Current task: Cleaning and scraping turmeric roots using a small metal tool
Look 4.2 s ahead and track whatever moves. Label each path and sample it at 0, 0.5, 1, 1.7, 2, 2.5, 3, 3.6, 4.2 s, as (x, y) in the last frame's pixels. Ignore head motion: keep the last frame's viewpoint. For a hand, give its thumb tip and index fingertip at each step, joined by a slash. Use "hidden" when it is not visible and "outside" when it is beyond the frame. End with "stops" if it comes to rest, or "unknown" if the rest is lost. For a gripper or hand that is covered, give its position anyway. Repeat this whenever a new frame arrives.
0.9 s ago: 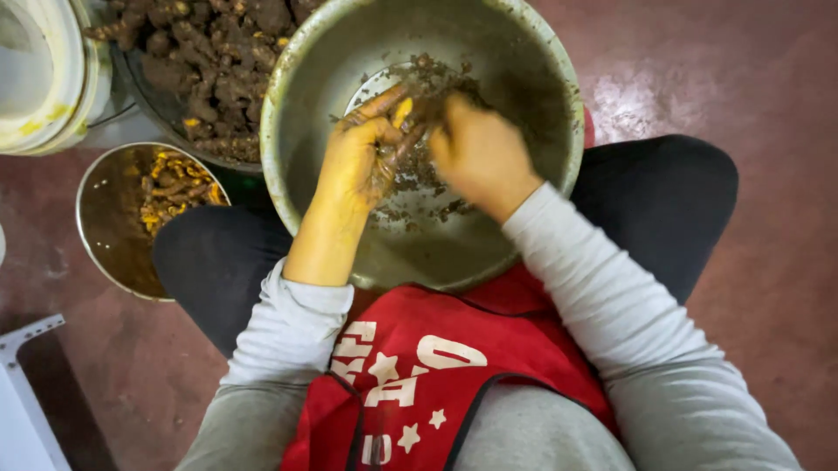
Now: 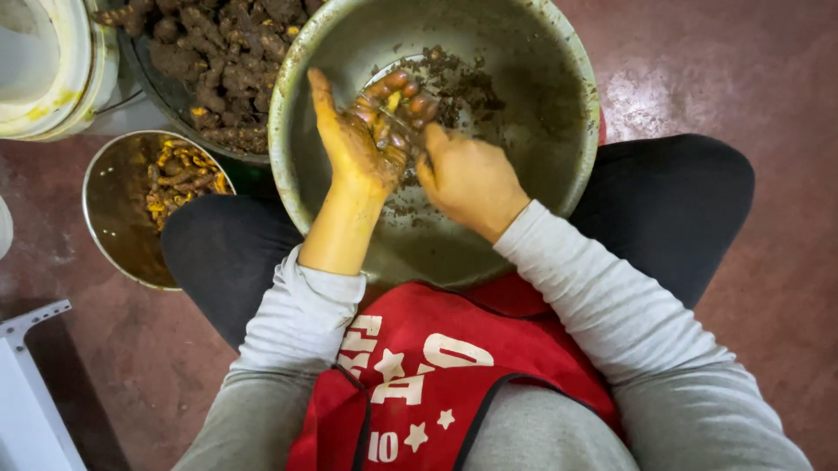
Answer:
small metal knife: (398, 127) (391, 161) (405, 158) (404, 118) (409, 128) (410, 113) (418, 115) (388, 150) (411, 105)
small yellow turmeric root: (386, 115) (383, 121) (388, 116) (399, 111) (403, 113) (402, 108) (397, 117) (379, 109) (383, 116)
left hand: (308, 76)/(401, 80) (316, 81)/(394, 86) (314, 73)/(403, 78) (347, 61)/(426, 80) (349, 75)/(415, 84) (337, 67)/(416, 74) (341, 79)/(417, 80) (368, 72)/(382, 72) (375, 66)/(396, 69)
right hand: (421, 159)/(435, 148) (418, 197)/(435, 187) (422, 182)/(438, 172) (431, 159)/(448, 150) (427, 164)/(441, 143) (431, 157)/(442, 148) (434, 154)/(446, 136) (418, 187)/(434, 175) (432, 148)/(450, 143)

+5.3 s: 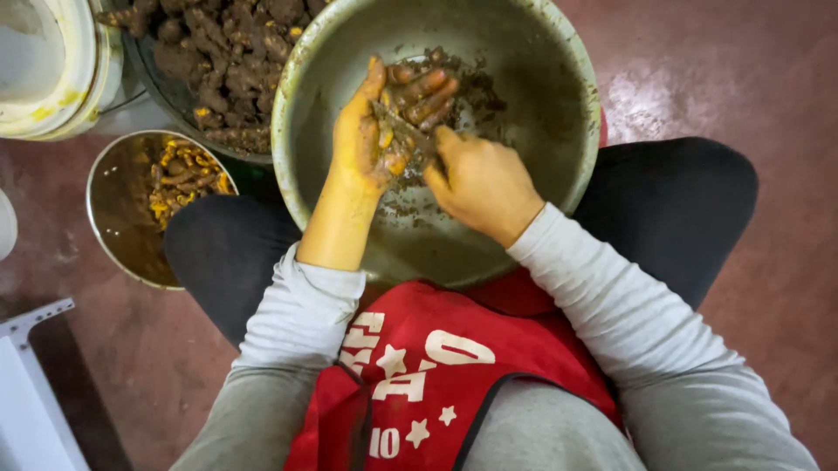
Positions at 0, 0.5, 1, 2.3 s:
small metal knife: (405, 133) (431, 115) (428, 116) (442, 75)
small yellow turmeric root: (385, 128) (396, 109) (408, 127) (412, 123)
left hand: (374, 62)/(407, 80) (406, 142)/(394, 27) (406, 159)/(380, 137) (406, 166)/(436, 92)
right hand: (430, 163)/(447, 155) (444, 137)/(459, 142) (446, 144)/(454, 118) (458, 114)/(472, 116)

